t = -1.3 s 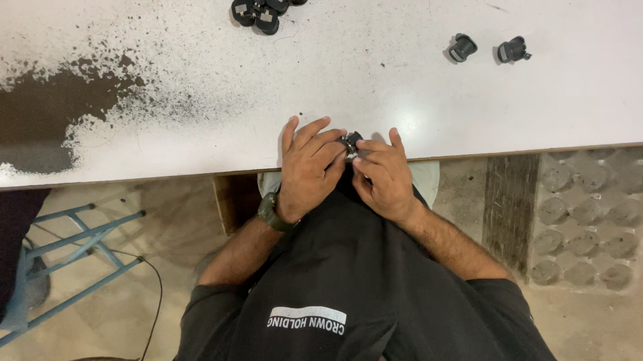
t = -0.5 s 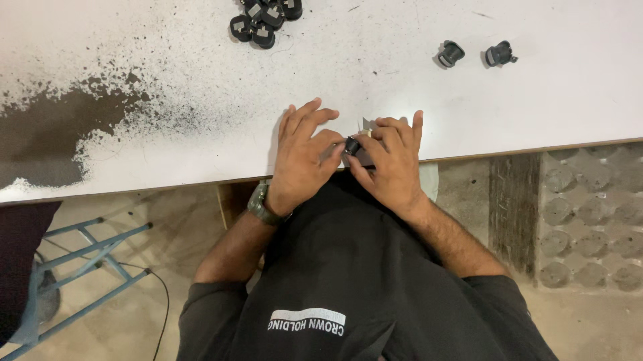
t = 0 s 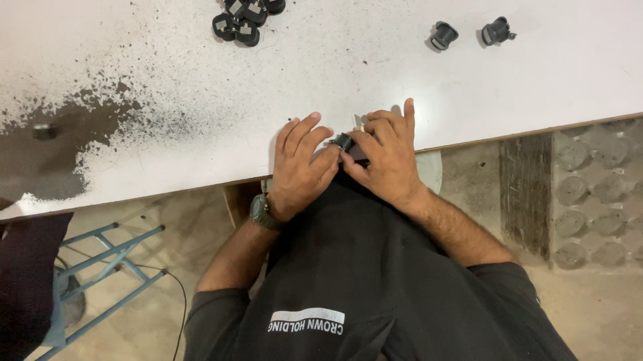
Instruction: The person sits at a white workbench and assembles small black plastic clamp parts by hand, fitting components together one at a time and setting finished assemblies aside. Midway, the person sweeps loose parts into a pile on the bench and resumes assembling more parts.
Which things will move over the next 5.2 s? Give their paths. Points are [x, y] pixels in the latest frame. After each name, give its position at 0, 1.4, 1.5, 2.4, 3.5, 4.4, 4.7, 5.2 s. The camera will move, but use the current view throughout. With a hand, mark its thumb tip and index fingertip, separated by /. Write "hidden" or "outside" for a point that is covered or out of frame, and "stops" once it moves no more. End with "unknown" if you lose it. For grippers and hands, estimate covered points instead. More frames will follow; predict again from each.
black plastic bobbin part: [344, 142] [345, 140] [346, 141] [346, 139] [360, 129] [422, 32] stops
small blade cutter: [362, 128] [359, 151] [352, 164] [357, 168] [372, 155] [358, 122] [368, 121] [371, 165]
left hand: [334, 154]/[333, 151] [330, 147]/[327, 144] [329, 150]/[326, 147] [333, 150]/[330, 147] [345, 141]/[342, 144] [347, 144]/[338, 128] [325, 156]/[345, 129] [330, 147]/[329, 140]
right hand: [345, 154]/[352, 135] [354, 162]/[351, 154] [349, 166]/[351, 158] [351, 159]/[345, 155] [362, 148]/[359, 141] [343, 155]/[347, 128] [348, 151]/[354, 130] [354, 153]/[355, 143]

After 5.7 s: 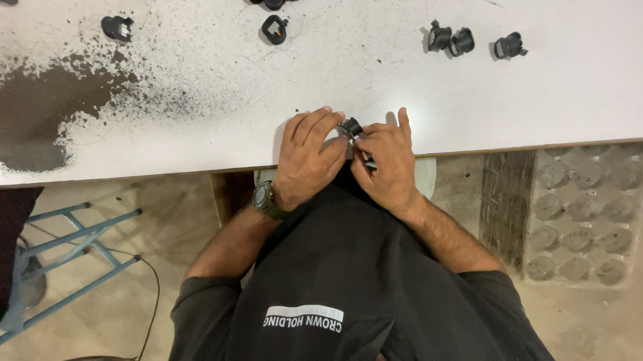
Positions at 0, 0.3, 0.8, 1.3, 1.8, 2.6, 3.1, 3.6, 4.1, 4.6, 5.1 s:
black plastic bobbin part: [351, 128] [351, 127] [347, 128] [352, 126] [358, 132] [357, 136] [355, 135] [353, 134] [353, 134] [376, 101] [423, 47]
black plastic bobbin part: [274, 30] [274, 30] [274, 30] [274, 30] [274, 30] [274, 30] [274, 30] [274, 30] [274, 30] [274, 30] [319, 81]
small blade cutter: [368, 160] [367, 159] [362, 161] [385, 118] [376, 116] [370, 120] [371, 120] [373, 116] [367, 161] [391, 130] [379, 118]
left hand: [341, 144]/[341, 140] [339, 139]/[338, 131] [336, 140]/[335, 133] [332, 128]/[335, 109] [350, 127]/[351, 124] [352, 134]/[349, 131] [347, 143]/[348, 138] [338, 139]/[333, 136] [340, 139]/[335, 136] [322, 105]/[312, 102] [326, 98]/[315, 80]
right hand: [357, 151]/[360, 145] [357, 151]/[359, 145] [355, 148]/[353, 147] [363, 146]/[376, 120] [352, 145]/[363, 123] [352, 147]/[364, 127] [353, 149]/[365, 129] [354, 149]/[368, 128] [358, 153]/[359, 147] [386, 129]/[388, 119] [366, 144]/[365, 127]

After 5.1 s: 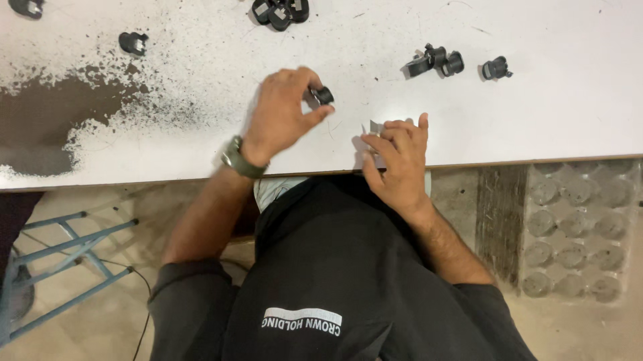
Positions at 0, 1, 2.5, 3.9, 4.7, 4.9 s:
black plastic bobbin part: [321, 96] [357, 148] [347, 143] [345, 143] stops
small blade cutter: [378, 131] [369, 130] [364, 171] [363, 173] [358, 176] [357, 174]
left hand: [328, 111]/[318, 95] [357, 161]/[360, 146] [338, 156]/[337, 153] [340, 158]/[335, 158] [331, 157]/[332, 151] [333, 155]/[335, 148]
right hand: [365, 156]/[365, 139] [359, 161]/[363, 138] [354, 164]/[356, 158] [353, 165]/[355, 160] [350, 164]/[350, 164] [349, 163]/[349, 161]

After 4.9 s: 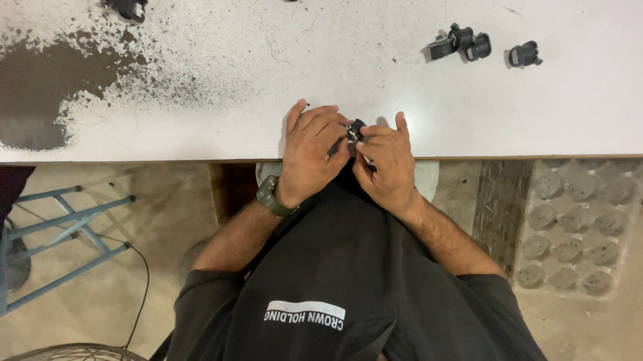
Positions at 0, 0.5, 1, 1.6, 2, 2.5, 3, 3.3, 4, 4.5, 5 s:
black plastic bobbin part: [354, 130] [353, 128] [355, 131] [350, 137] [349, 141] [352, 142] [353, 142] [369, 123] [438, 66] stops
black plastic bobbin part: hidden hidden hidden hidden hidden hidden hidden hidden [203, 18] [287, 37] [316, 100]
small blade cutter: [368, 162] [366, 158] [373, 115] [368, 121] [367, 124] [364, 169] [365, 170] [380, 155] [412, 122] [408, 122] [413, 122]
left hand: [344, 142]/[346, 134] [342, 140]/[341, 132] [343, 141]/[341, 136] [342, 148]/[341, 148] [335, 145]/[332, 142] [337, 147]/[333, 146] [338, 149]/[333, 147] [341, 143]/[337, 140] [214, 11]/outside [286, 46]/[294, 27] [326, 98]/[298, 76]
right hand: [360, 150]/[361, 149] [358, 148]/[358, 143] [355, 144]/[360, 123] [351, 153]/[358, 130] [351, 152]/[356, 132] [356, 161]/[359, 156] [356, 161]/[357, 157] [377, 143]/[378, 137] [411, 129]/[419, 118] [407, 130]/[412, 120] [412, 131]/[414, 126]

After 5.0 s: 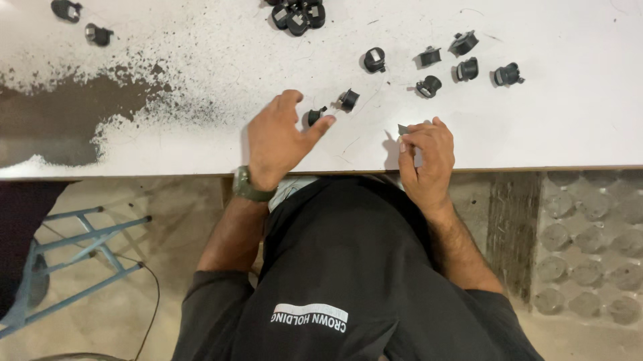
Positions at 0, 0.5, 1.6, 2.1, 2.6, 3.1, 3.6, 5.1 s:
black plastic bobbin part: [316, 117] [358, 147] [354, 149] [354, 147] [354, 146] [350, 147] [350, 143] [354, 149]
small blade cutter: [407, 135] [381, 129] [369, 177] [369, 177] [367, 182] [363, 177] [377, 132] [372, 138]
left hand: [325, 115]/[301, 97] [353, 157]/[352, 136] [344, 160]/[343, 154] [349, 160]/[348, 159] [343, 158]/[342, 155] [342, 159]/[343, 154] [350, 147]/[349, 131] [337, 154]/[334, 150]
right hand: [407, 144]/[407, 139] [363, 164]/[370, 140] [362, 171]/[365, 166] [361, 170]/[363, 165] [360, 172]/[362, 172] [359, 164]/[355, 164] [361, 162]/[370, 141] [356, 162]/[363, 145]

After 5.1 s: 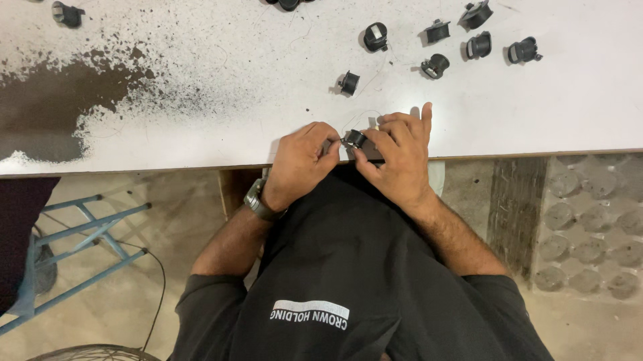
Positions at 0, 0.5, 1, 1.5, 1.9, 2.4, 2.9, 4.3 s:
black plastic bobbin part: [355, 138] [355, 139] [355, 139] [413, 96] [421, 83] stops
black plastic bobbin part: [349, 82] [349, 82] [349, 82] [349, 82] [345, 121] [359, 137] [351, 136] [350, 133]
small blade cutter: [375, 125] [371, 165] [370, 167] [410, 124] [377, 118] [377, 126] [381, 168] [364, 165]
left hand: [337, 144]/[334, 140] [342, 147]/[336, 144] [342, 149]/[336, 145] [350, 104]/[330, 58] [366, 117]/[356, 115] [341, 144]/[351, 131] [339, 148]/[338, 146] [335, 145]/[333, 140]
right hand: [358, 151]/[364, 133] [361, 158]/[364, 153] [361, 157]/[361, 153] [402, 131]/[401, 124] [353, 146]/[370, 122] [358, 152]/[369, 136] [364, 155]/[367, 146] [356, 153]/[357, 153]

